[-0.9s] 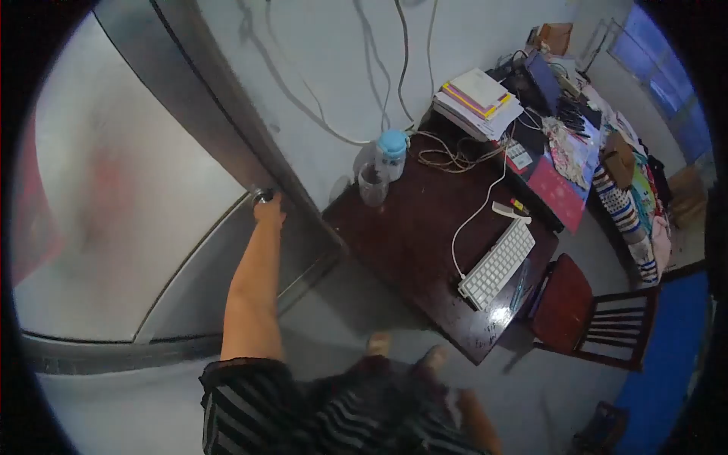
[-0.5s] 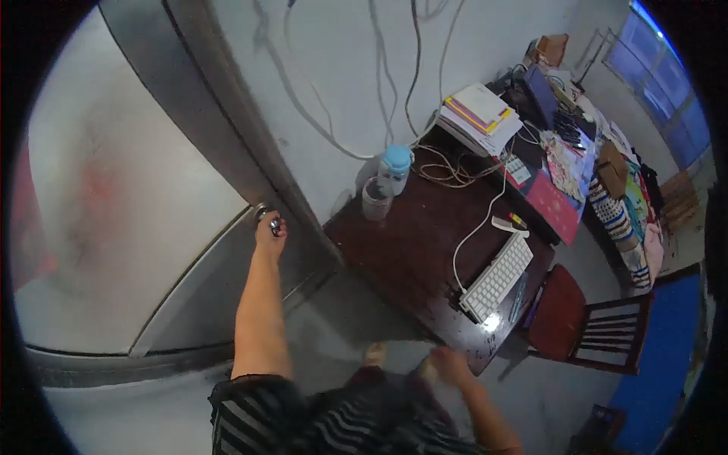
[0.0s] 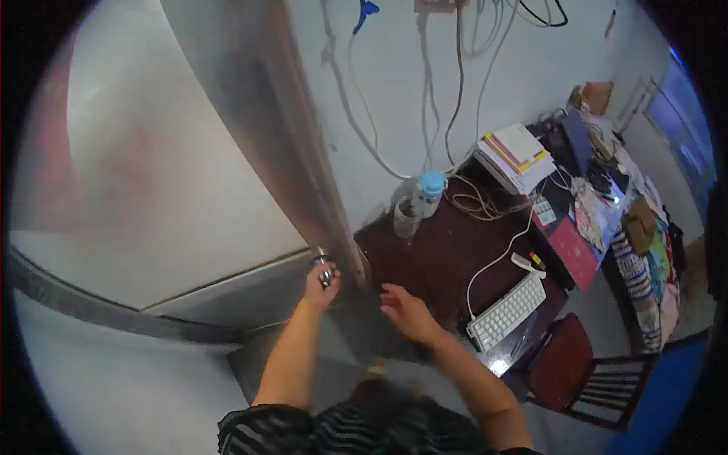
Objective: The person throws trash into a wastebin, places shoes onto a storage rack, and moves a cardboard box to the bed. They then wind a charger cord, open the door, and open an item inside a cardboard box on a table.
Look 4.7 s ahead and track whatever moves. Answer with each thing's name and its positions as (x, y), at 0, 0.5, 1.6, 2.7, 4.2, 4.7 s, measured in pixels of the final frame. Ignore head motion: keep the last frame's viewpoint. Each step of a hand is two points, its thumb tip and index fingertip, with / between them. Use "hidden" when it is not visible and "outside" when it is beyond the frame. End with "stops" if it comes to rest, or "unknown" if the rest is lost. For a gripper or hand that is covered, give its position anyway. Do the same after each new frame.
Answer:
metal door with frosted glass panel: (188, 188) (126, 325) outside (83, 380) hidden hidden
left hand: (326, 264)/(331, 266) (342, 392)/(332, 389) outside (162, 244)/(161, 242) (162, 92)/(162, 93) (164, 81)/(164, 81)
right hand: (385, 310)/(387, 285) (348, 409)/(342, 383) outside (158, 240)/(158, 240) (163, 91)/(163, 91) (164, 79)/(165, 79)

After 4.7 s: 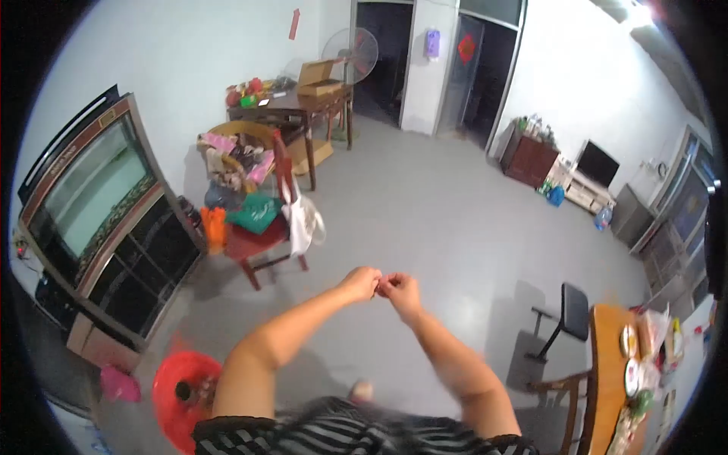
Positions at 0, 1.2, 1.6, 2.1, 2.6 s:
left hand: (373, 279)/(375, 283) (363, 101)/(364, 103) (354, 86)/(354, 87) (339, 81)/(337, 76) (336, 83)/(330, 79)
right hand: (381, 280)/(381, 281) (366, 99)/(365, 99) (357, 87)/(356, 88) (344, 78)/(345, 78) (334, 78)/(331, 80)

